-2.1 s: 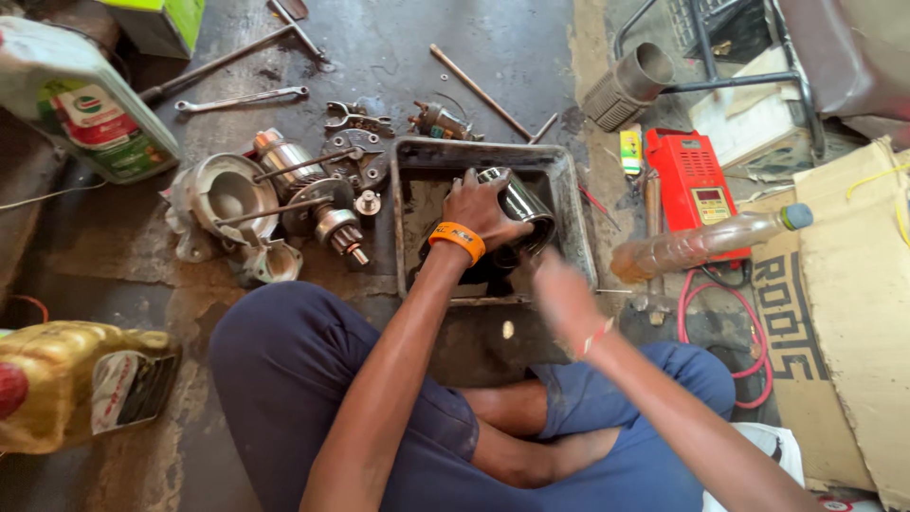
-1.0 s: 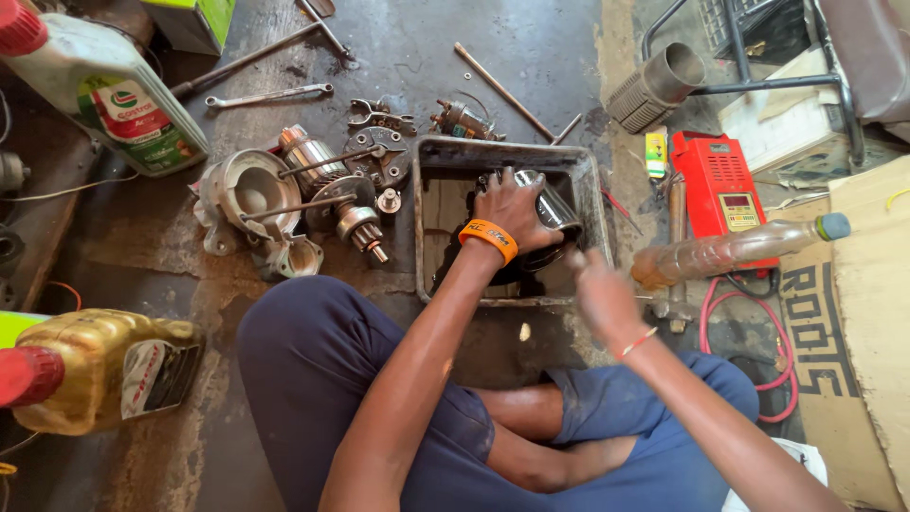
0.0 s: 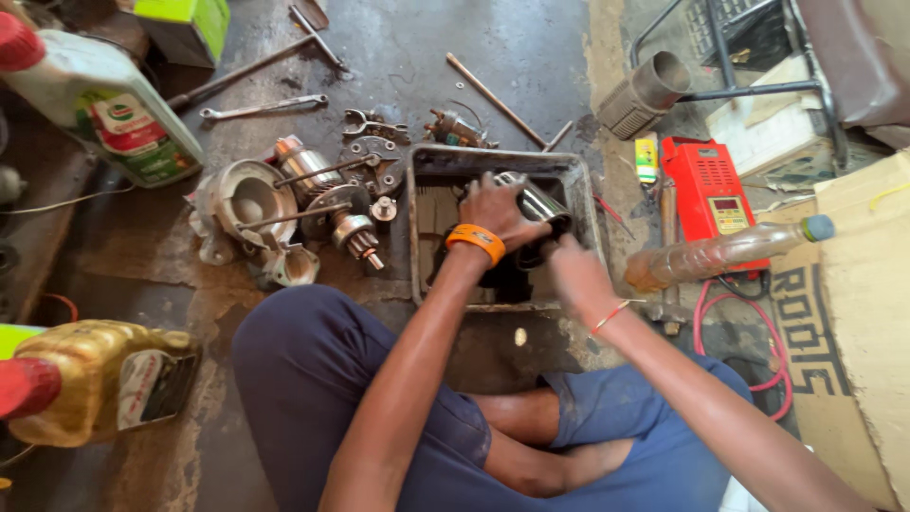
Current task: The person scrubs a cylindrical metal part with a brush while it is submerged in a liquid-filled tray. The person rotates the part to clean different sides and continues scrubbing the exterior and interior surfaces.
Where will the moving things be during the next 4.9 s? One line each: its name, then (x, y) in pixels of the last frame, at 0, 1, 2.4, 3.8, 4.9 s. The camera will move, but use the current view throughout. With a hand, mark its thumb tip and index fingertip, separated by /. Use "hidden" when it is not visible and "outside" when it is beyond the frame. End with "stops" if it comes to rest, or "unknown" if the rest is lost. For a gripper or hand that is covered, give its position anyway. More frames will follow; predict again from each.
dark cylindrical metal motor housing: (535, 209) (524, 228) (526, 210) (520, 201) (531, 204)
small cleaning brush: (552, 250) (577, 287) (545, 270) (530, 249) hidden
left hand: (547, 228)/(522, 177) (523, 284)/(468, 195) (530, 236)/(509, 178) (528, 218)/(496, 164) (539, 237)/(521, 172)
right hand: (560, 270)/(554, 259) (580, 299)/(577, 281) (574, 279)/(567, 270) (544, 270)/(541, 266) (537, 272)/(539, 274)

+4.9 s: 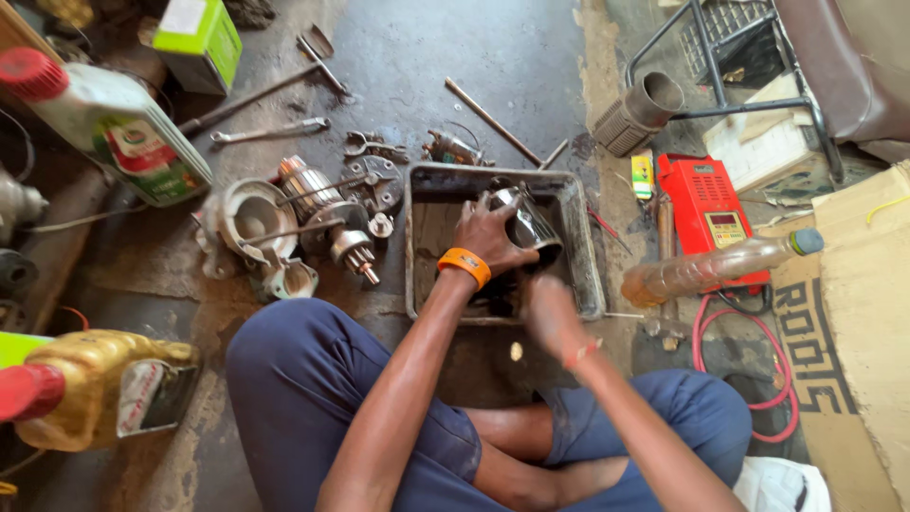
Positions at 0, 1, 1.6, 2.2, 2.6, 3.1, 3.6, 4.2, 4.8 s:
dark cylindrical metal motor housing: (528, 228) (528, 229) (532, 232) (536, 231) (539, 237) (555, 233) (545, 238) (529, 232) (525, 232)
small cleaning brush: hidden hidden (525, 289) (549, 284) (555, 291) (552, 284) (559, 290) (549, 283) (543, 305)
left hand: (536, 259)/(517, 197) (540, 257)/(518, 197) (539, 260)/(522, 200) (525, 285)/(514, 189) (521, 286)/(515, 193) (539, 278)/(539, 199) (533, 286)/(521, 196) (521, 263)/(512, 200) (519, 251)/(501, 195)
right hand: (536, 294)/(538, 296) (534, 291)/(539, 293) (539, 297)/(541, 300) (555, 294)/(552, 287) (559, 299)/(554, 287) (556, 297)/(553, 279) (563, 296)/(561, 281) (568, 298)/(561, 291) (567, 315)/(560, 305)

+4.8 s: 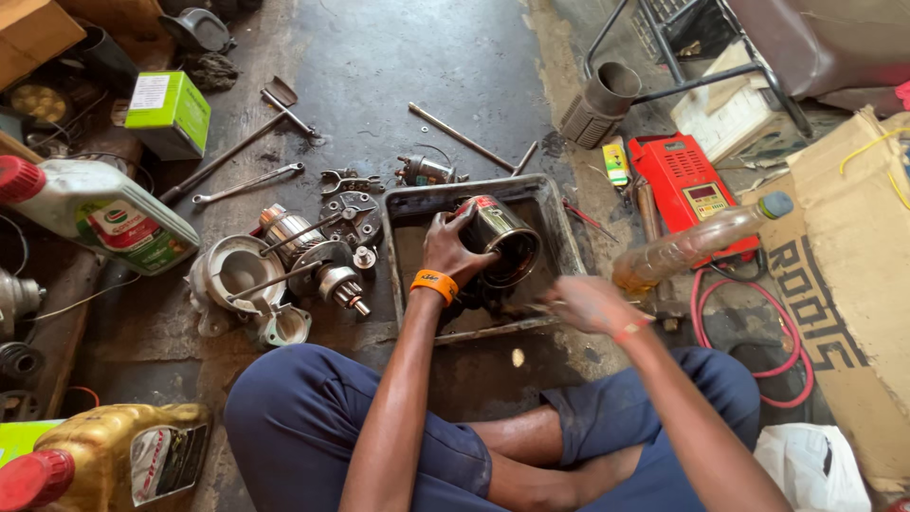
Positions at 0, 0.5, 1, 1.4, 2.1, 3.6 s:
small cleaning brush: (529, 307) (501, 291) (500, 291) (499, 291) (511, 285) (535, 305)
left hand: (496, 259)/(469, 207) (494, 264)/(471, 204) (498, 267)/(474, 207) (500, 266)/(477, 205) (494, 264)/(469, 203) (512, 290)/(482, 207)
right hand: (554, 313)/(547, 304) (518, 296)/(515, 294) (521, 299)/(524, 296) (518, 291)/(515, 287) (514, 295)/(506, 288) (541, 317)/(530, 304)

